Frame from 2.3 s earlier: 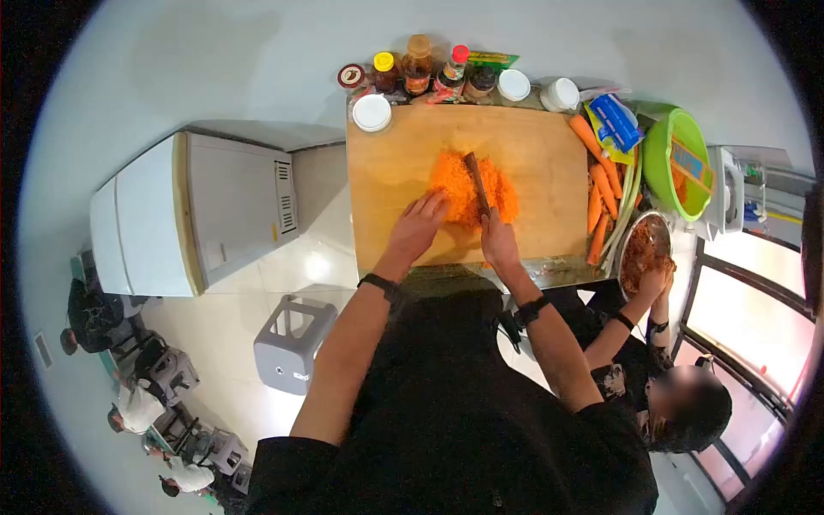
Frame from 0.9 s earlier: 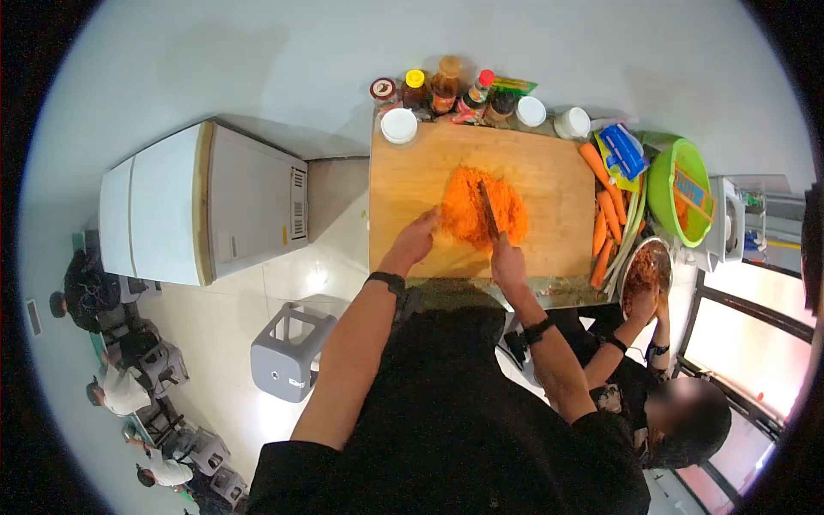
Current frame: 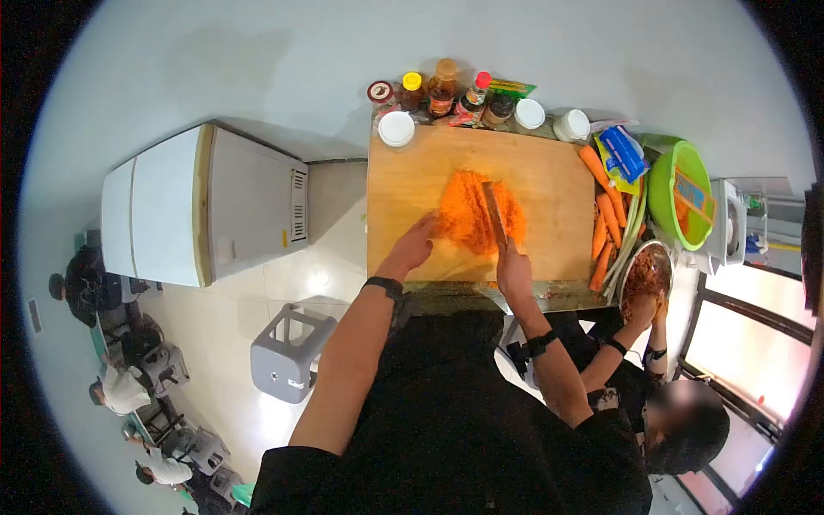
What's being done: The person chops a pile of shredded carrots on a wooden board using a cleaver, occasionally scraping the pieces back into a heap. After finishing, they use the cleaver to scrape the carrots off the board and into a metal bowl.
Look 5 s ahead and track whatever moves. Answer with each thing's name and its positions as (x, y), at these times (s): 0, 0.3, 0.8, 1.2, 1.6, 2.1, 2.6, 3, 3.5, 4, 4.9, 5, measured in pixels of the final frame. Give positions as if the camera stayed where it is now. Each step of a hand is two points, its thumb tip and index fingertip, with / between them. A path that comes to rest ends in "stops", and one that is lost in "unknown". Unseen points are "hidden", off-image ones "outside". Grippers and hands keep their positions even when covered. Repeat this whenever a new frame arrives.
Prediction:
cleaver: (494, 215) (501, 213) (489, 212) (463, 221) (454, 233) (452, 245) (452, 241) (460, 229) (463, 222) (463, 220) (479, 220) (486, 216)
left hand: (423, 245)/(437, 220) (425, 244)/(440, 220) (429, 241)/(440, 222) (416, 233)/(414, 226) (415, 244)/(417, 234) (395, 249)/(397, 242) (399, 247)/(400, 240) (398, 248)/(399, 242) (398, 246)/(399, 241) (399, 250)/(399, 238) (432, 252)/(444, 233) (422, 250)/(434, 230)
right hand: (497, 251)/(504, 244) (503, 249)/(510, 245) (492, 248)/(501, 246) (473, 256)/(481, 251) (473, 269)/(477, 260) (468, 277)/(475, 269) (471, 275)/(477, 263) (473, 261)/(479, 248) (473, 256)/(481, 252) (476, 254)/(484, 252) (492, 259)/(500, 248) (491, 259)/(498, 251)

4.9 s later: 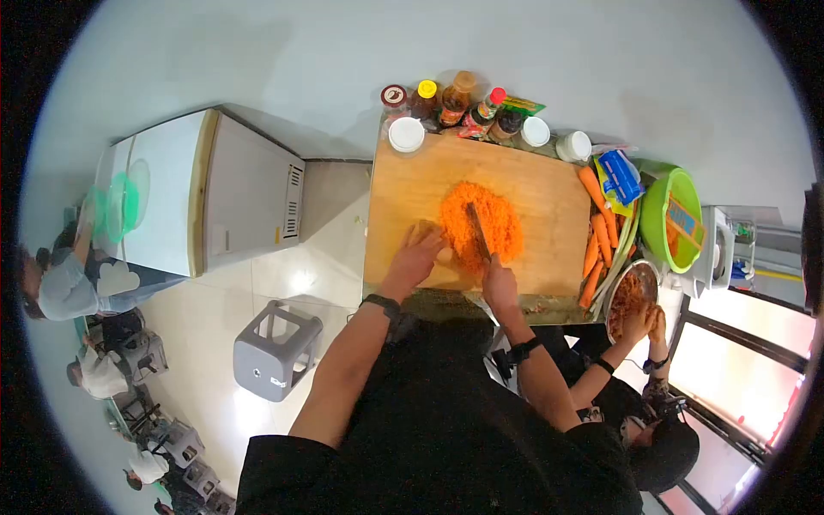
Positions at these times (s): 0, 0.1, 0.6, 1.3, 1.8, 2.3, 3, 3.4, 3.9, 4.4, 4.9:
cleaver: (479, 232) (487, 228) (487, 230) (485, 229) (496, 230) (495, 228) (510, 231) (534, 229) (530, 233) (503, 228) (510, 220)
left hand: (431, 259)/(444, 242) (421, 257)/(434, 237) stops
right hand: (489, 271)/(497, 260) (489, 270)/(496, 263) (489, 263)/(498, 264) (491, 260)/(499, 257) (500, 259)/(506, 262) (500, 264)/(506, 261) (511, 261)/(517, 260) (530, 258)/(533, 260) (527, 263)/(531, 260) (502, 256)/(510, 252) (507, 249)/(514, 248)

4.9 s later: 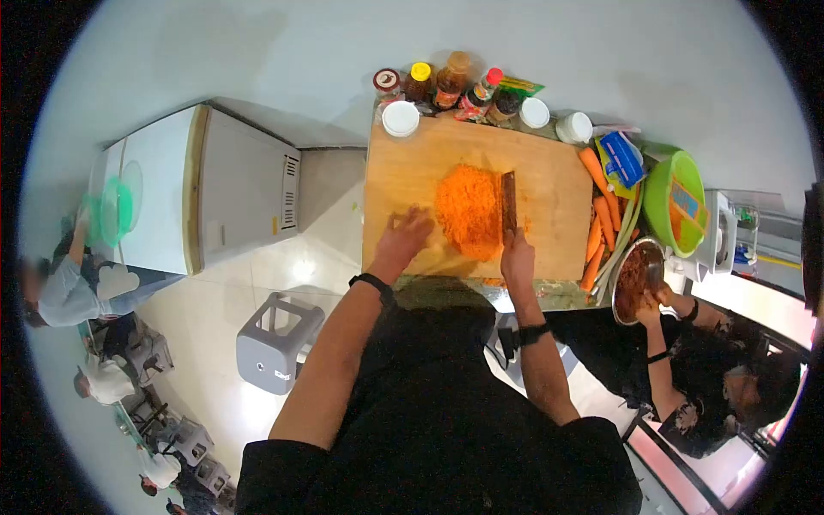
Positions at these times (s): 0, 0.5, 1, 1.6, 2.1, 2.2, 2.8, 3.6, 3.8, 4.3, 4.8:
cleaver: (510, 203) (494, 209) (488, 199) (487, 212) (494, 204) (505, 202) (510, 209) (492, 208) (482, 215) stops
right hand: (508, 234)/(514, 233) (495, 240)/(502, 242) (493, 232)/(500, 230) (493, 250)/(499, 246) (502, 240)/(507, 234) (503, 236)/(511, 235) (506, 240)/(511, 246) (495, 243)/(502, 238) (489, 247)/(497, 244) (481, 248)/(489, 245) (489, 241)/(498, 237)

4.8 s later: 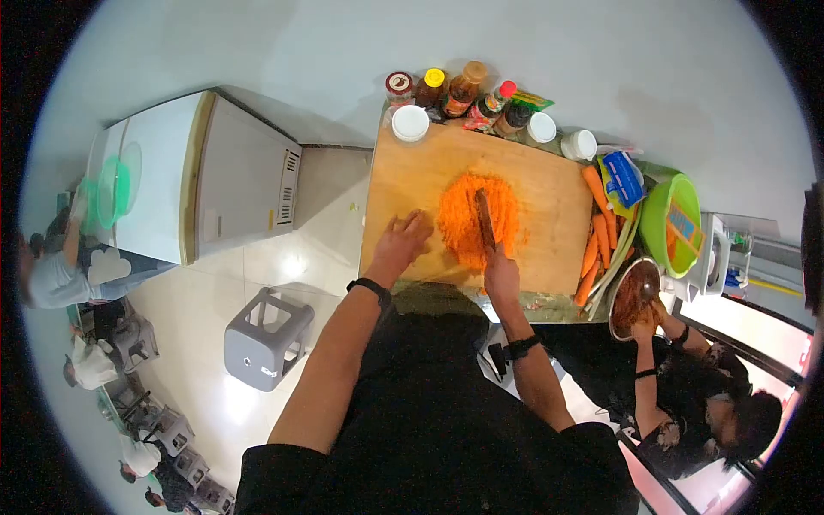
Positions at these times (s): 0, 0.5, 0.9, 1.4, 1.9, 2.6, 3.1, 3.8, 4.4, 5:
cleaver: (484, 220) (500, 220) (516, 216) (497, 213) (468, 217) (458, 221) (450, 237) (447, 244) (469, 257) (536, 229)
left hand: (419, 251)/(431, 227) (422, 253)/(430, 229) (413, 255)/(430, 229) (411, 256)/(430, 227) (412, 259)/(425, 231) (407, 259)/(401, 245) (409, 260)/(397, 253) (407, 257)/(402, 244) stops
right hand: (490, 252)/(498, 249) (503, 252)/(509, 251) (507, 251)/(516, 247) (497, 245)/(505, 242) (478, 249)/(487, 245) (470, 254)/(478, 251) (464, 263)/(472, 260) (468, 273)/(474, 263) (494, 279)/(497, 268) (537, 262)/(542, 255)

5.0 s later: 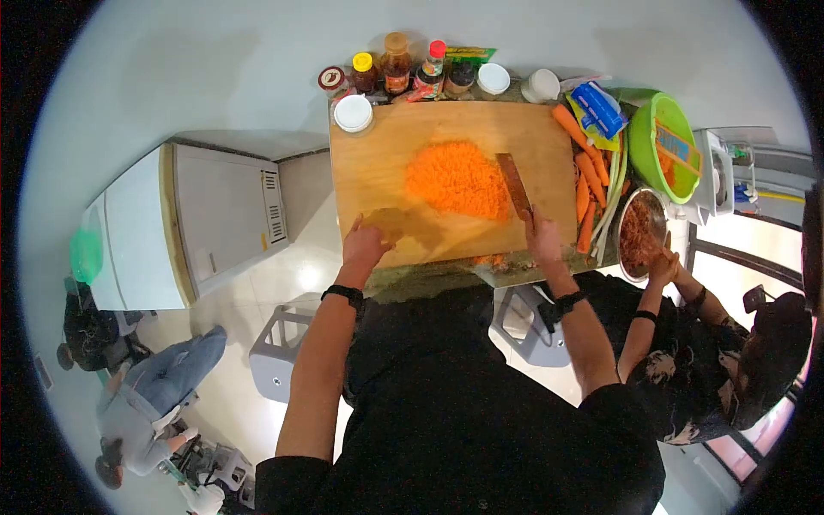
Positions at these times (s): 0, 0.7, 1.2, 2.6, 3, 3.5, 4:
cleaver: (514, 184) (477, 183) (474, 175) (470, 177) (485, 175) (494, 174) (500, 179)
left hand: (393, 242)/(381, 236) (394, 239)/(381, 235) (395, 247)/(379, 241) (384, 265)/(385, 254) (392, 272)/(388, 241) (379, 269)/(388, 239) (390, 270)/(394, 233)
right hand: (523, 218)/(527, 209) (486, 215)/(493, 210) (479, 218)/(486, 210) (483, 212)/(488, 206) (496, 207)/(503, 199) (502, 207)/(509, 206) (510, 206)/(513, 204)

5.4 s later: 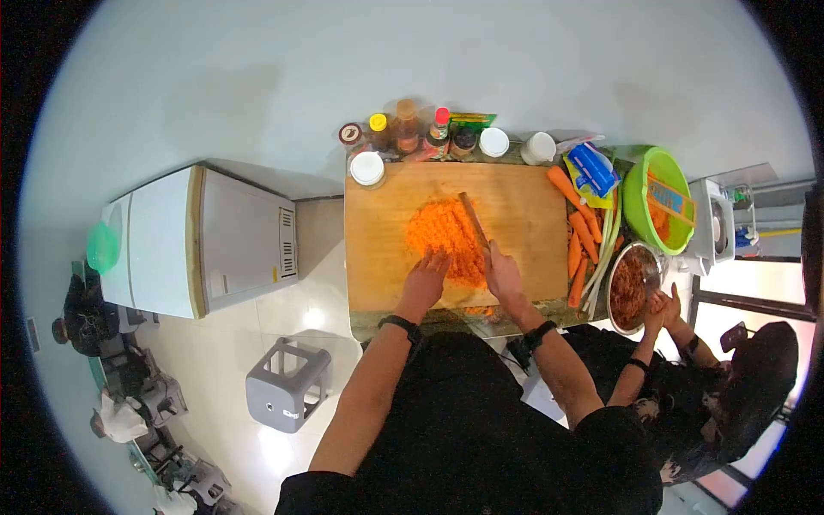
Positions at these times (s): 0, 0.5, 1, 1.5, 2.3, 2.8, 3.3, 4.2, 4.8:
cleaver: (474, 221) (468, 222) (448, 210) (434, 213) (430, 226) (428, 234) (428, 225) (438, 203) (445, 192)
left hand: (436, 277)/(448, 257) (426, 278)/(442, 261) (423, 285)/(434, 265) (407, 287)/(414, 263) stops
right hand: (486, 255)/(490, 249) (481, 252)/(485, 247) (479, 226)/(481, 219) (467, 210)/(464, 203) (460, 220)/(456, 210) (467, 232)/(455, 222) (467, 225)/(455, 214) (469, 202)/(469, 198) (472, 196)/(477, 193)

